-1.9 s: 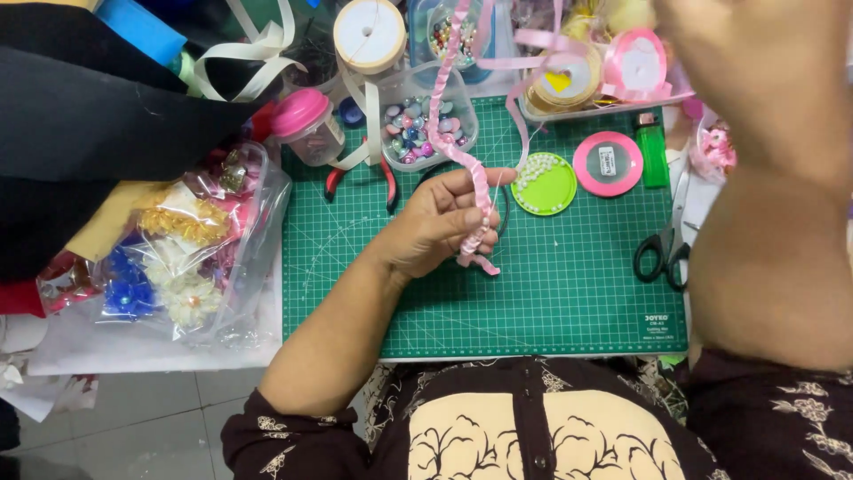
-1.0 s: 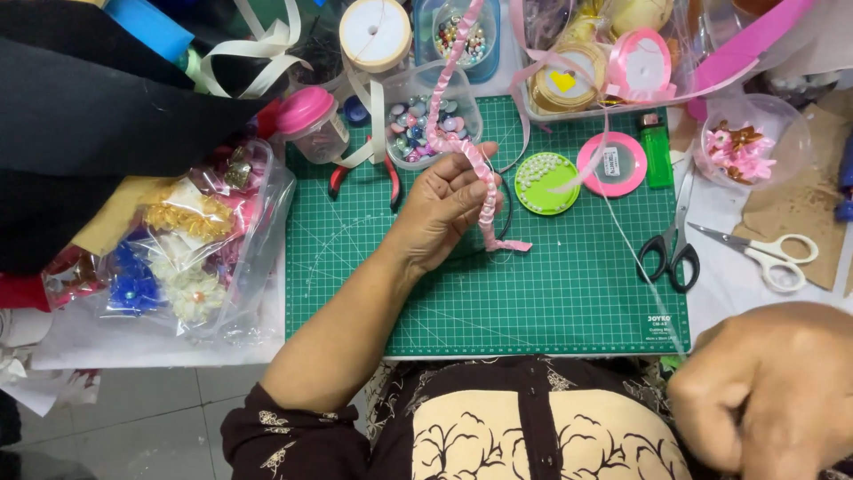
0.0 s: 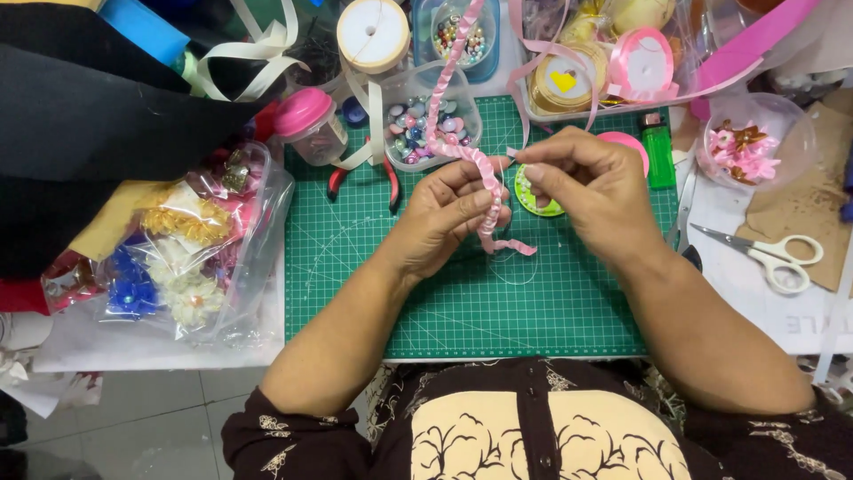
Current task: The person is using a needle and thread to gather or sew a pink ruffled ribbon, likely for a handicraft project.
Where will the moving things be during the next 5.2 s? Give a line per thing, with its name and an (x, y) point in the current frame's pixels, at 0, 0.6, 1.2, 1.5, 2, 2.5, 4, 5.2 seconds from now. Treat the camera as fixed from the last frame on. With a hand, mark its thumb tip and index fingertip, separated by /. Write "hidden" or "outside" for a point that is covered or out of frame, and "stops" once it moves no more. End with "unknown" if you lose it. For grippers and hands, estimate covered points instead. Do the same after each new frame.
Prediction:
pink ruffled ribbon: (473, 156) (456, 151) (469, 167) (472, 169) (474, 170) (474, 171) (467, 178) (470, 169)
sewing needle with white thread: (514, 159) (537, 237) (510, 205) (510, 207) (511, 209) (510, 210) (503, 212) (537, 176)
left hand: (491, 198)/(504, 163) (474, 178)/(481, 150) (492, 196)/(495, 164) (499, 202)/(499, 166) (503, 205)/(500, 170) (508, 208)/(503, 173) (499, 195)/(495, 177) (490, 191)/(488, 170)
right hand: (525, 173)/(516, 156) (555, 239)/(529, 227) (518, 219)/(513, 203) (517, 218)/(514, 203) (516, 220)/(513, 205) (506, 222)/(508, 207) (499, 220)/(503, 209) (552, 177)/(541, 171)

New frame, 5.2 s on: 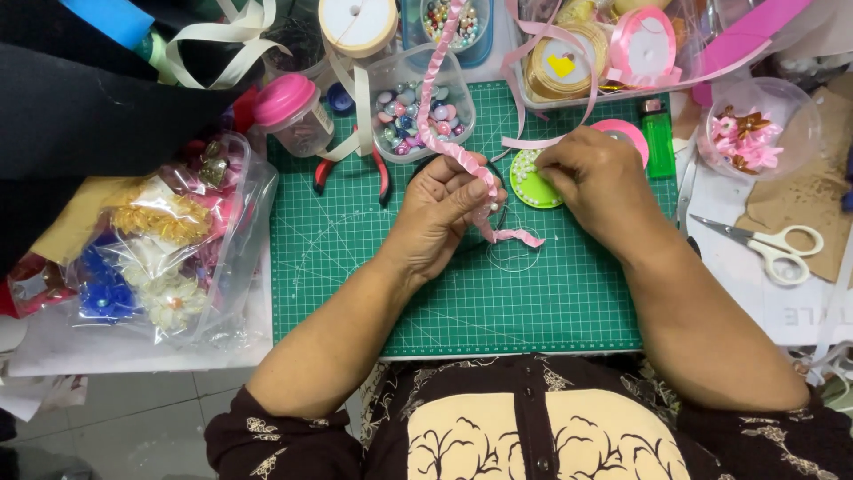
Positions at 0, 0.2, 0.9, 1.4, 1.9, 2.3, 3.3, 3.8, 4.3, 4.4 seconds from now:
sewing needle with white thread: (534, 167) (529, 168) (530, 191) (525, 197) (522, 199) (519, 200) (513, 200) (508, 204) stops
left hand: (486, 183)/(483, 161) (489, 186)/(487, 164) (515, 211)/(506, 192) (516, 213)/(504, 193) (516, 213)/(503, 194) (515, 210)/(502, 191) (514, 205)/(501, 186) (504, 197)/(493, 175) stops
right hand: (550, 167)/(539, 162) (544, 166)/(534, 161) (535, 193)/(531, 192) (527, 196)/(525, 199) (526, 198)/(524, 199) (524, 198)/(521, 197) (524, 197)/(515, 194) (513, 214)/(511, 198) (496, 215)/(493, 213) (494, 215)/(492, 213)

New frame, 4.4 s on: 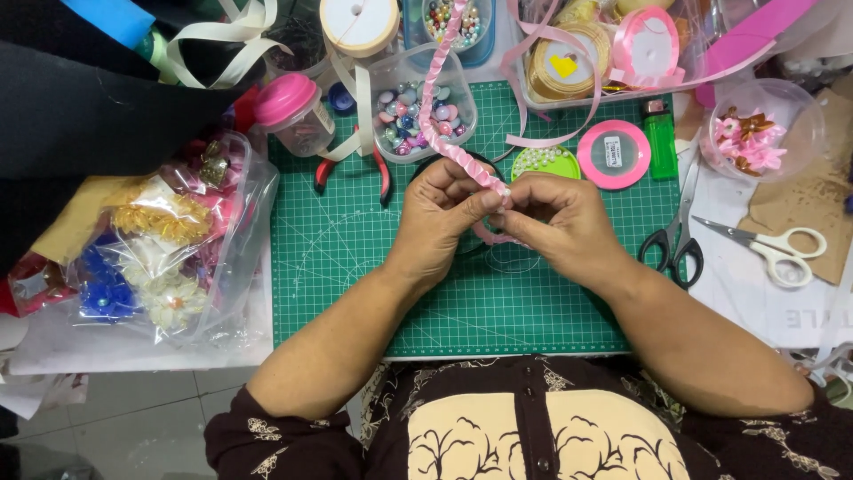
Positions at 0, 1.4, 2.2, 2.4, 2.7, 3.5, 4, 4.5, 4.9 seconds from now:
pink ruffled ribbon: (472, 165) (471, 166) (457, 152) (421, 132) (392, 123) (389, 119) (446, 139) (460, 147) (463, 147)
sewing needle with white thread: (505, 205) (505, 205) (495, 173) (511, 155) (491, 169) (452, 159) (466, 160) (500, 158) (606, 90)
left hand: (504, 195)/(493, 171) (496, 191)/(487, 166) (485, 180)/(476, 145) (431, 146)/(433, 119) (391, 131)/(406, 108) (388, 134)/(380, 128) (458, 164)/(448, 152) (476, 180)/(465, 165) (472, 190)/(463, 176)
right hand: (495, 217)/(493, 215) (493, 210)/(497, 215) (498, 198)/(501, 180) (519, 171)/(516, 153) (504, 177)/(494, 168) (470, 165)/(455, 161) (472, 165)/(467, 147) (508, 127)/(503, 139) (630, 55)/(624, 61)

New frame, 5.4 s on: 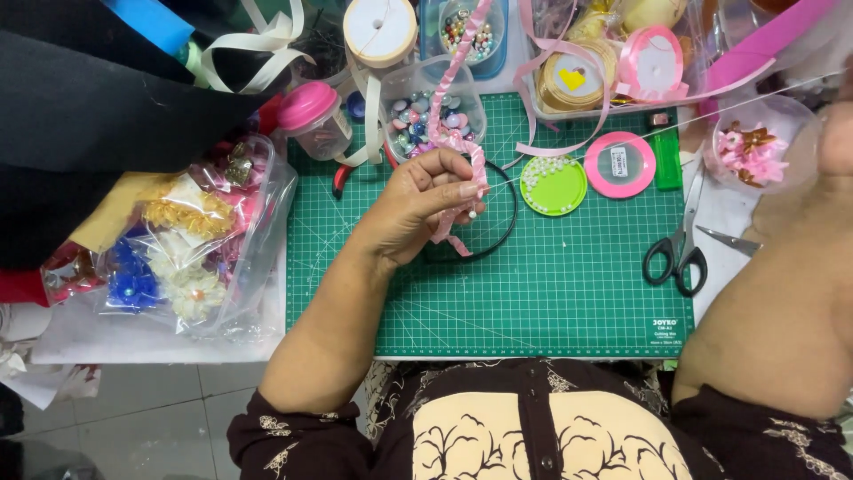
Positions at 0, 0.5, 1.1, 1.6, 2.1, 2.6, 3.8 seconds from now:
pink ruffled ribbon: (472, 149) (473, 148) (480, 152) (481, 152) (447, 154) (435, 144) (436, 144)
sewing needle with white thread: (637, 88) (657, 78) (551, 148) (558, 139) (524, 156) (475, 164) (462, 162)
left hand: (476, 192)/(467, 179) (478, 190)/(470, 178) (485, 196)/(476, 184) (480, 180)/(476, 184) (450, 180)/(445, 162) (437, 157)/(432, 146) (440, 161)/(434, 148)

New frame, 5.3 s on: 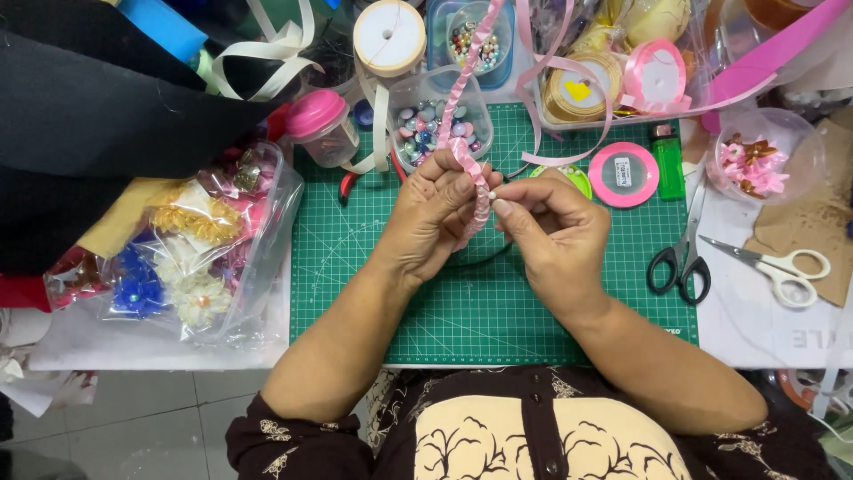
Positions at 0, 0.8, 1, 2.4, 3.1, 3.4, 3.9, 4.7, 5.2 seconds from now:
pink ruffled ribbon: (467, 160) (470, 161) (468, 160) (474, 161) (487, 160) (498, 166) (500, 171) stops
sewing needle with white thread: (493, 195) (493, 194) (492, 194) (494, 196) (510, 186) (531, 164) (739, 36) (529, 234) (548, 186)
left hand: (474, 176)/(465, 167) (480, 181)/(470, 170) (483, 182)/(472, 171) (490, 188)/(474, 173) (510, 199)/(493, 176) (512, 216)/(502, 187) (507, 228)/(508, 198) (510, 232)/(514, 201) (511, 229)/(515, 202)
right hand: (497, 200)/(498, 189) (499, 197)/(501, 187) (497, 198)/(498, 188) (493, 203)/(501, 184) (519, 181)/(511, 180) (544, 154)/(540, 159) outside (535, 236)/(513, 221) (553, 181)/(550, 181)

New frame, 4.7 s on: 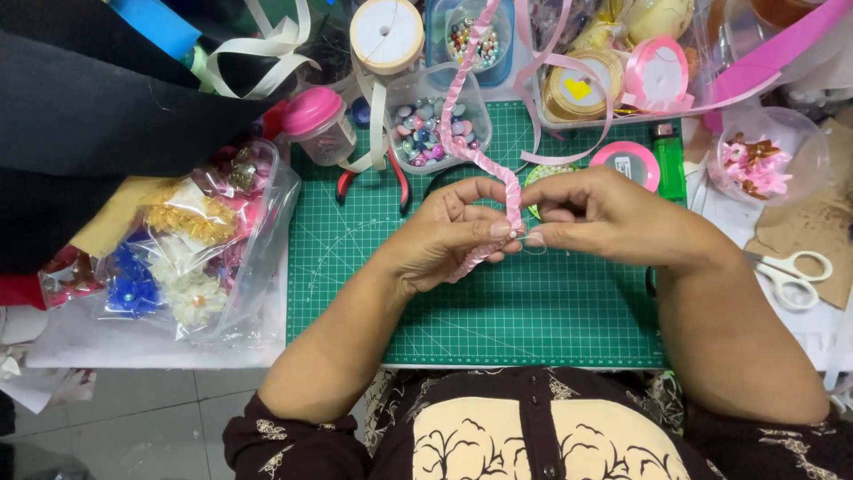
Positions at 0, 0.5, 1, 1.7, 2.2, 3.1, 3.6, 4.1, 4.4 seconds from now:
pink ruffled ribbon: (501, 173) (502, 174) (502, 173) (488, 181) (482, 171) (476, 169) stops
sewing needle with white thread: (525, 235) (544, 186) (629, 103) (637, 102) (643, 202) (548, 179) (543, 182) (533, 184) (534, 182)
left hand: (505, 232)/(511, 201) (507, 230)/(512, 202) (507, 235)/(512, 205) (507, 223)/(517, 225) (497, 208)/(512, 196) (486, 183)/(488, 169) stops
right hand: (531, 237)/(509, 222) (550, 182)/(547, 180) (630, 91)/(637, 97) (640, 95)/(647, 98) (674, 177)/(648, 183) (559, 180)/(552, 176) (558, 182)/(547, 176) (553, 187)/(538, 181) (554, 182)/(541, 179)

